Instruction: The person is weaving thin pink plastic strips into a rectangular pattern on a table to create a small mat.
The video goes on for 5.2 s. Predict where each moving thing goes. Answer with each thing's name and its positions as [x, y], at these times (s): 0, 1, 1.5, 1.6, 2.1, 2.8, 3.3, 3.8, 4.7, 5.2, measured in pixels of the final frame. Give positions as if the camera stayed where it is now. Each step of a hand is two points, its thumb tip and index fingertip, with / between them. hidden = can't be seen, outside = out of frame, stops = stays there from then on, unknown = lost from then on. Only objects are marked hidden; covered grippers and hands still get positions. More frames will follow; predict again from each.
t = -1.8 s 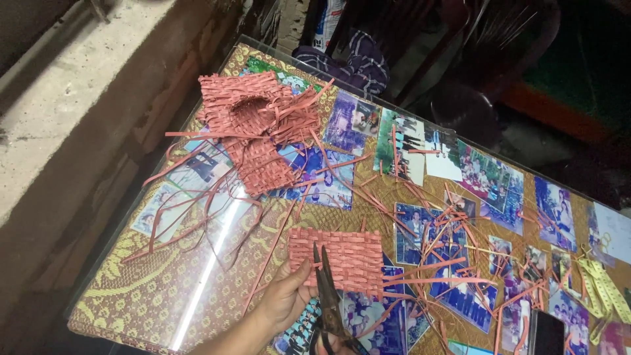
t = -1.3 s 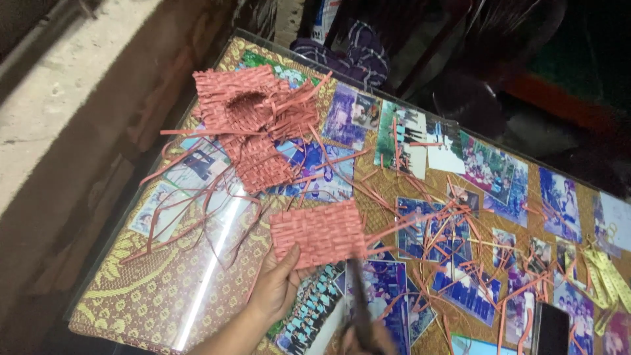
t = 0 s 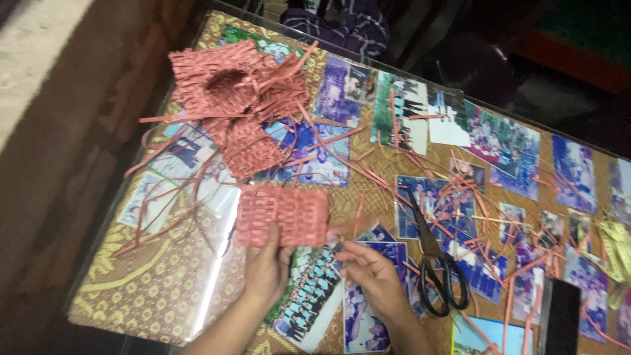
small rectangular pink woven mat: [282, 217] [318, 189] [341, 202] [341, 204] [345, 208] [346, 212] [353, 219] [343, 212] [342, 211] [350, 217]
left hand: [275, 226]/[277, 213] [326, 233]/[337, 237] [332, 242]/[335, 242] [333, 244]/[336, 246] [332, 245]/[339, 239] [334, 251]/[339, 245] [335, 262]/[324, 266] [334, 255]/[324, 261] [334, 255]/[320, 259] [337, 260]/[326, 268]
right hand: [350, 267]/[343, 245] [350, 286]/[342, 276] [347, 282]/[347, 281] [346, 280]/[344, 281] [338, 278]/[336, 285] [348, 268]/[347, 278] [347, 268]/[349, 282] [350, 273]/[354, 287] [349, 271]/[351, 284] [346, 269]/[342, 271]

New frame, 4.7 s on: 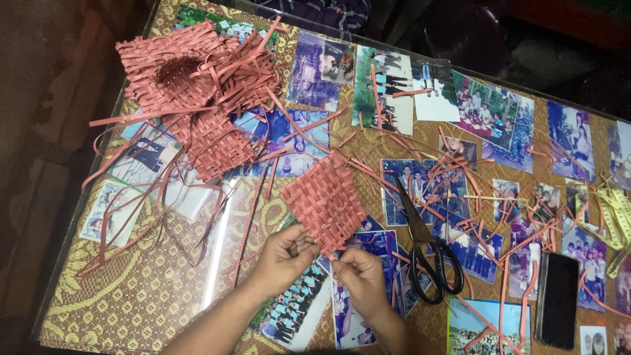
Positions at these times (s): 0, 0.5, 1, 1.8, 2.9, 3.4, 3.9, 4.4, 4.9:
small rectangular pink woven mat: [324, 202] [333, 208] [325, 196] [357, 222] [364, 248] [368, 250] [369, 243] [361, 239] [362, 245]
left hand: [318, 249]/[303, 255] [322, 254]/[310, 264] [318, 239]/[318, 213] [330, 267]/[338, 238] [340, 264]/[347, 251] [344, 268]/[351, 260] [340, 265]/[343, 252] [347, 276]/[345, 257] [348, 272]/[349, 263]
right hand: [336, 263]/[339, 277] [332, 262]/[329, 264] [325, 277]/[326, 265] [345, 252]/[341, 251] [378, 240]/[378, 239] [394, 241]/[397, 241] [367, 250]/[365, 244] [368, 251]/[365, 246] [375, 251]/[375, 244]

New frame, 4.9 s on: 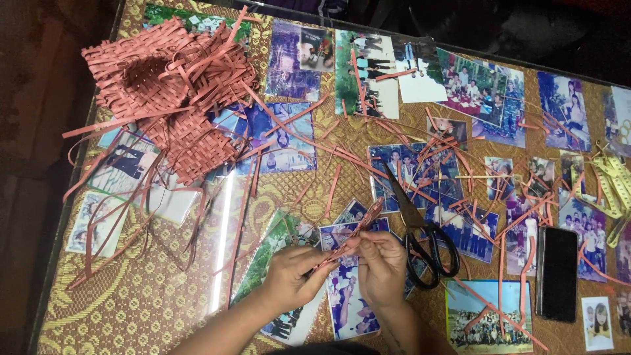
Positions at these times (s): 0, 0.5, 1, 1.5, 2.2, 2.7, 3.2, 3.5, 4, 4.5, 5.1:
small rectangular pink woven mat: [350, 238] [352, 239] [345, 228] [341, 225] [321, 217] [310, 210] [314, 220] [311, 223] [310, 223] [310, 221] [298, 211]
left hand: [337, 266]/[338, 257] [332, 268]/[332, 260] [325, 255]/[337, 237] [312, 251]/[330, 235] [308, 237]/[311, 239] [302, 237]/[306, 235] [313, 248]/[303, 271] [309, 247]/[310, 224] [301, 239]/[305, 269] [299, 237]/[313, 238] [290, 231]/[284, 209]
right hand: [364, 243]/[363, 236] [364, 244]/[363, 237] [354, 243]/[346, 236] [342, 250]/[334, 248] [334, 260]/[325, 264] [329, 247]/[338, 261] [330, 245]/[340, 260] [327, 247]/[339, 262] [327, 249]/[333, 260] [335, 248]/[333, 249] [347, 243]/[340, 234]

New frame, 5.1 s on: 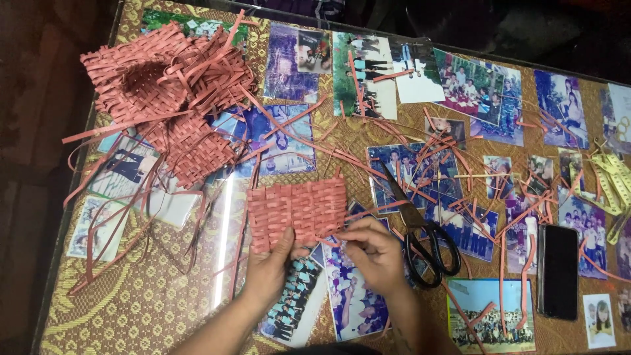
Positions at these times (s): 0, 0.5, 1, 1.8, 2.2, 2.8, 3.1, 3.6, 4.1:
small rectangular pink woven mat: [297, 214] [310, 224] [300, 215] [314, 228] [314, 233] [314, 227] [319, 227] [326, 231] [320, 222]
left hand: [289, 235]/[284, 212] [302, 243]/[310, 246] [291, 247]/[311, 234] [305, 262]/[317, 239] [305, 261]/[316, 242] [291, 244]/[308, 223] [292, 245]/[308, 233] [297, 245]/[308, 234] [296, 250]/[305, 249]
right hand: [346, 245]/[339, 237] [329, 248]/[327, 249] [315, 264]/[315, 265] [312, 262]/[318, 263] [313, 271]/[315, 273] [313, 265]/[313, 249] [313, 270]/[318, 264] [311, 274]/[321, 273] [325, 259]/[327, 265]

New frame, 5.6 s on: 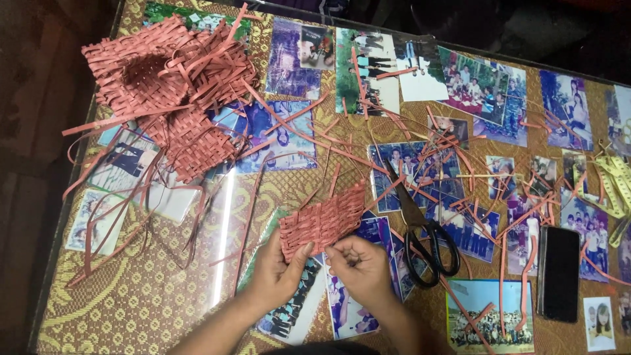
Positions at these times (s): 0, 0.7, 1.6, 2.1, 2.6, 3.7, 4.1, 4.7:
small rectangular pink woven mat: [322, 223] [325, 228] [328, 227] [303, 207] [316, 221] [303, 205] [313, 219] [328, 226]
left hand: [310, 248]/[308, 241] [311, 252]/[305, 257] [309, 249]/[315, 239] [308, 244]/[299, 214] [310, 253]/[317, 231] [303, 232]/[307, 226] [305, 237]/[303, 215] [317, 255]/[320, 231]
right hand: [327, 253]/[330, 259] [325, 258]/[331, 269] [329, 260]/[330, 263] [311, 264]/[313, 256] [319, 253]/[320, 256] [315, 268]/[320, 275] [314, 263]/[313, 247] [325, 267]/[327, 266]

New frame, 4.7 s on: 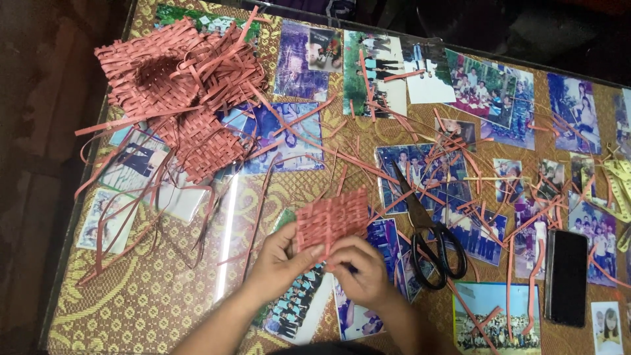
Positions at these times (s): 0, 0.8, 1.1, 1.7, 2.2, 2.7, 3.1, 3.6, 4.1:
small rectangular pink woven mat: [331, 224] [341, 228] [341, 226] [338, 229] [342, 231] [330, 216] [327, 217] [329, 222] [326, 214]
left hand: [320, 252]/[323, 229] [316, 249]/[323, 237] [313, 244]/[318, 241] [315, 253]/[319, 239] [320, 258]/[322, 244] [309, 244]/[308, 233] [307, 241]/[308, 229] [310, 244]/[307, 239] [309, 243]/[305, 242]
right hand: [328, 264]/[330, 264] [327, 267]/[323, 266] [322, 261]/[323, 267] [324, 259]/[323, 264] [329, 262]/[337, 272] [329, 253]/[333, 258] [319, 254]/[316, 251] [317, 261]/[314, 258] [319, 254]/[323, 246]

